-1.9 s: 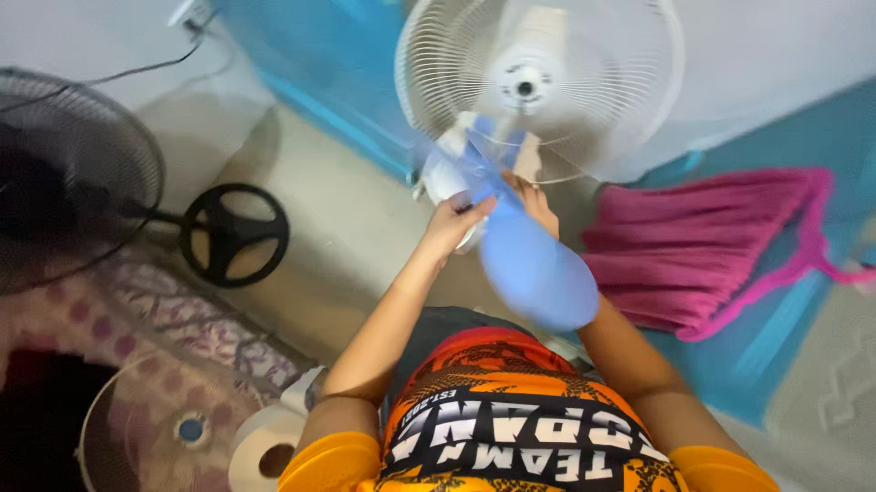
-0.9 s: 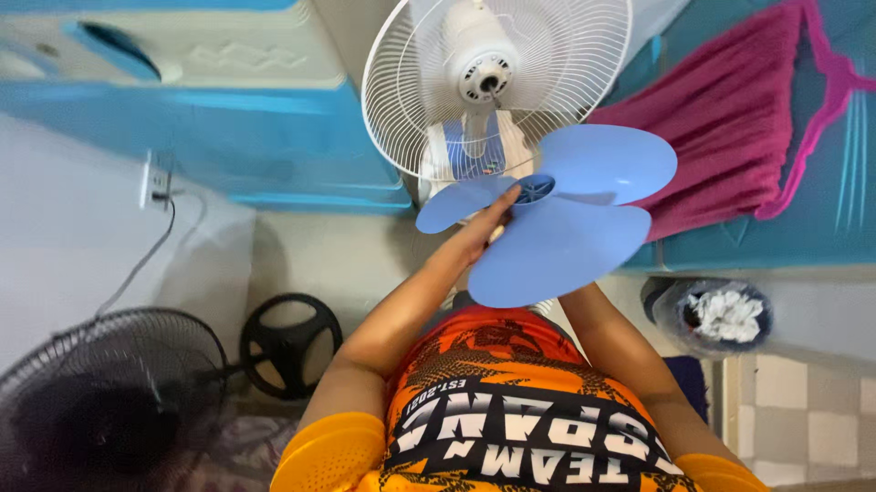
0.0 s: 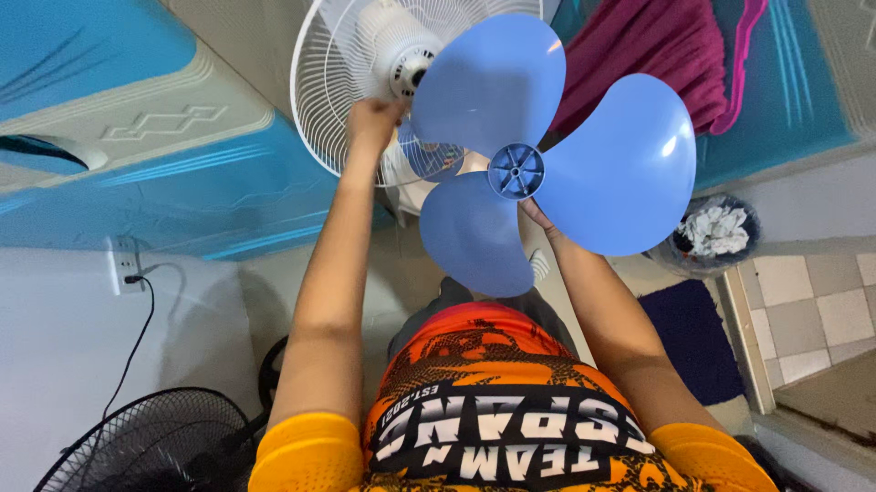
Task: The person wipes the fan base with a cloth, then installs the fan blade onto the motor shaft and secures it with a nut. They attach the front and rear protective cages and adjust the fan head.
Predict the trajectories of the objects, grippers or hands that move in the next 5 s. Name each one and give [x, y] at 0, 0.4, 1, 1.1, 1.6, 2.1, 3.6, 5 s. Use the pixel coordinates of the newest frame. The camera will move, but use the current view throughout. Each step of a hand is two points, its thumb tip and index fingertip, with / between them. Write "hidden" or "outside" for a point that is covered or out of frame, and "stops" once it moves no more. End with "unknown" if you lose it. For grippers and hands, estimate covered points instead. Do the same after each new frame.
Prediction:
blue three-bladed fan propeller: [516, 171] [522, 189] [516, 185] [508, 186] [509, 185] [511, 172] [544, 154] [477, 123]
cream plastic blade nut: hidden hidden [423, 120] [427, 121] [447, 125] [464, 128] [415, 134] [426, 135]
white electric fan with rear cage: [415, 75] [406, 75] [429, 75] [429, 75] [446, 78] [461, 82] [420, 83] [429, 86]
left hand: [401, 108]/[397, 118] [409, 85]/[399, 107] [437, 84]/[428, 108] [443, 85]/[432, 109] [464, 94]/[454, 98] [478, 99]/[478, 102] [429, 109]/[430, 106] [438, 113]/[440, 111]
right hand: [559, 155]/[531, 155] [561, 167]/[537, 166] [549, 183]/[540, 178] [542, 184]/[533, 179] [541, 181]/[525, 179] [538, 165]/[524, 165] [603, 137]/[554, 136] [477, 153]/[505, 112]

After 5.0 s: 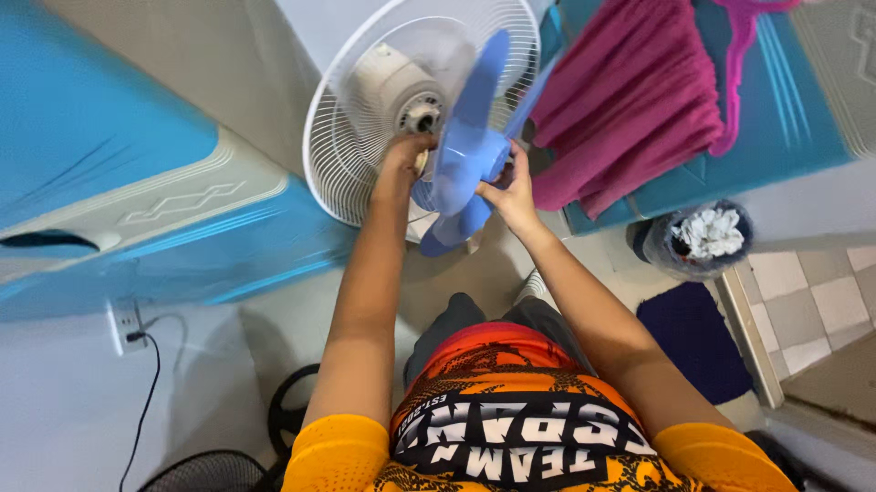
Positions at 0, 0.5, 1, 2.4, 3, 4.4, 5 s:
blue three-bladed fan propeller: [474, 153] [469, 172] [436, 180] [416, 270] [417, 273] [403, 231] [400, 223]
cream plastic blade nut: [422, 161] [414, 173] [402, 192] [388, 279] [392, 282] [380, 245] [383, 245]
white electric fan with rear cage: [422, 116] [426, 134] [417, 158] [402, 245] [405, 247] [389, 208] [380, 208]
left hand: [433, 139]/[434, 136] [432, 151]/[434, 149] [419, 170]/[422, 171] [405, 258]/[407, 262] [412, 261]/[413, 263] [396, 223]/[400, 223] [391, 217]/[391, 216]
right hand: [475, 184]/[501, 141] [455, 184]/[482, 159] [422, 199]/[457, 172] [413, 286]/[427, 268] [416, 284]/[423, 268] [401, 250]/[410, 236] [402, 244]/[407, 224]

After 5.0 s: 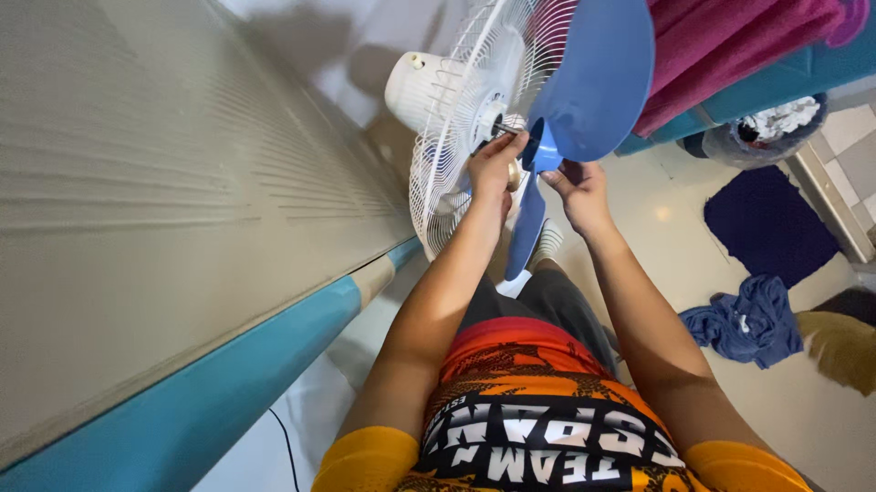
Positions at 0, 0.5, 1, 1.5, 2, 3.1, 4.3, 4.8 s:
blue three-bladed fan propeller: [542, 146] [549, 144] [554, 109] [575, 70] [586, 50] [601, 44] [553, 42] [553, 42]
cream plastic blade nut: [513, 176] [520, 173] hidden hidden hidden outside outside hidden
white electric fan with rear cage: [489, 123] [499, 117] [504, 64] [532, 36] [551, 26] [594, 22] [572, 32] [559, 50]
left hand: [523, 137]/[519, 135] [531, 134]/[530, 131] [460, 143]/[478, 143] [473, 132]/[458, 118] outside outside outside outside
right hand: [546, 174]/[553, 147] [548, 170]/[560, 141] [543, 139]/[569, 80] [556, 106]/[594, 38] [561, 84]/[606, 9] [572, 75]/[625, 1] [611, 55]/[624, 13] outside

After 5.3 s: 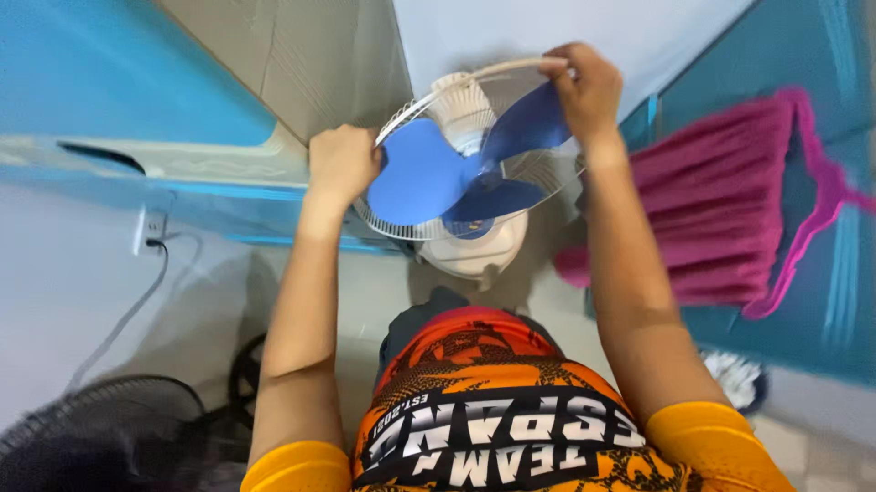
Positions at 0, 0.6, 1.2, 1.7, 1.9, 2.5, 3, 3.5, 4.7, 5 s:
blue three-bladed fan propeller: [483, 169] [492, 177] [478, 160] [478, 160] [478, 160] [478, 160] [478, 160] [438, 134] [479, 149] [483, 153]
cream plastic blade nut: hidden hidden [468, 225] [520, 196] [513, 193] [511, 217] [518, 195] [511, 193] [490, 186] [492, 186]
white electric fan with rear cage: [472, 141] [481, 144] [455, 120] stops
left hand: [376, 144]/[367, 146] [391, 160]/[379, 146] [442, 191]/[482, 187] [506, 227]/[502, 184] [516, 234]/[507, 188] [509, 241]/[486, 183] [471, 227]/[458, 212] [471, 168]/[451, 111] [485, 164]/[471, 123] [487, 162]/[473, 126]
right hand: [547, 58]/[549, 57] [530, 65]/[545, 64] [518, 174]/[513, 164] [541, 190]/[528, 179] [535, 199]/[515, 190] [538, 216]/[515, 204] [536, 206]/[528, 189] [523, 203]/[520, 190] [489, 195]/[501, 186] [490, 189]/[499, 188]

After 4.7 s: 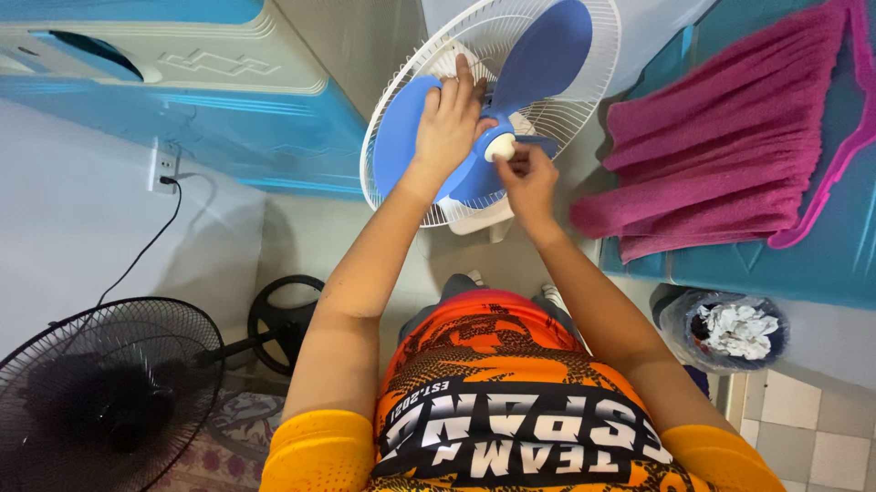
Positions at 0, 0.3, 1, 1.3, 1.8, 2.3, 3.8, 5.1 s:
blue three-bladed fan propeller: [494, 134] [499, 137] [496, 139] [489, 136] [488, 135] [493, 132] [542, 52] [533, 28]
cream plastic blade nut: [500, 148] [501, 147] [501, 144] [498, 145] [497, 144] [498, 142] [517, 121] [514, 117]
white electric fan with rear cage: [479, 108] [479, 108] [479, 108] [479, 108] [479, 108] [479, 108] [506, 65] [497, 77]
left hand: [493, 123]/[476, 77] [495, 121]/[479, 80] [494, 118]/[477, 82] [494, 117]/[473, 83] [493, 117]/[474, 82] [493, 118]/[476, 84] [519, 119]/[543, 135] [520, 116]/[501, 135]
right hand: [499, 158]/[511, 147] [500, 151]/[510, 149] [494, 153]/[509, 138] [495, 163]/[500, 140] [488, 176]/[487, 159] [497, 162]/[492, 148] [642, 29]/[645, 29] [612, 81]/[608, 76]

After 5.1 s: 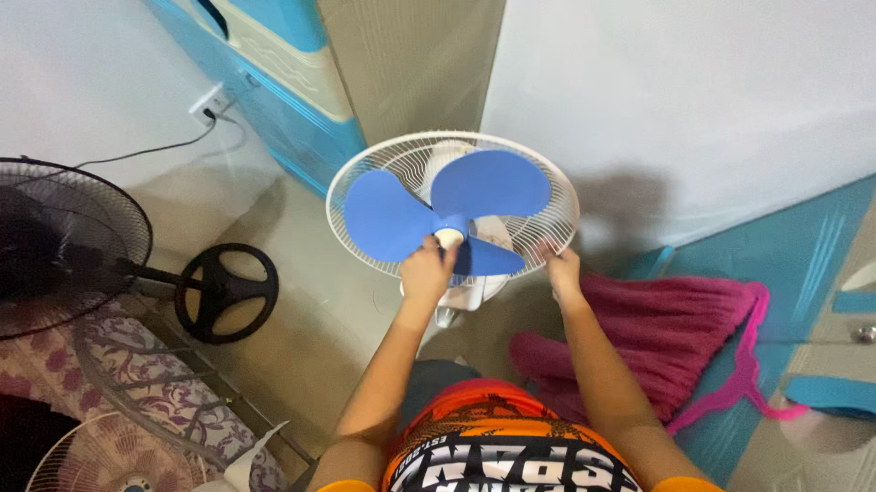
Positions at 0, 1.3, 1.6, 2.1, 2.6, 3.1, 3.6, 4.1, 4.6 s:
blue three-bladed fan propeller: [450, 227] [456, 236] [446, 234] [445, 229] [439, 232] [435, 236] [434, 243] [421, 245] [443, 244]
cream plastic blade nut: [449, 239] [452, 248] [442, 248] [436, 243] [432, 245] [428, 248] [433, 256] [415, 259] [446, 255]
white electric fan with rear cage: [452, 200] [449, 211] [449, 211] [449, 211] [449, 211] [449, 211] [439, 220] [425, 220] [451, 218]
left hand: [453, 243]/[433, 247] [459, 251]/[447, 264] [445, 260]/[428, 262] [443, 256]/[419, 255] [440, 251]/[417, 257] [427, 249]/[426, 270] [431, 266]/[419, 271] [408, 260]/[405, 275] [365, 250]/[357, 254]
right hand: [541, 245]/[541, 238] [466, 272]/[466, 256] [461, 265]/[461, 261] [457, 263]/[455, 259] [456, 265]/[459, 262] [454, 267]/[453, 259] [440, 282]/[445, 276] [442, 268]/[440, 262] [455, 278]/[467, 269]

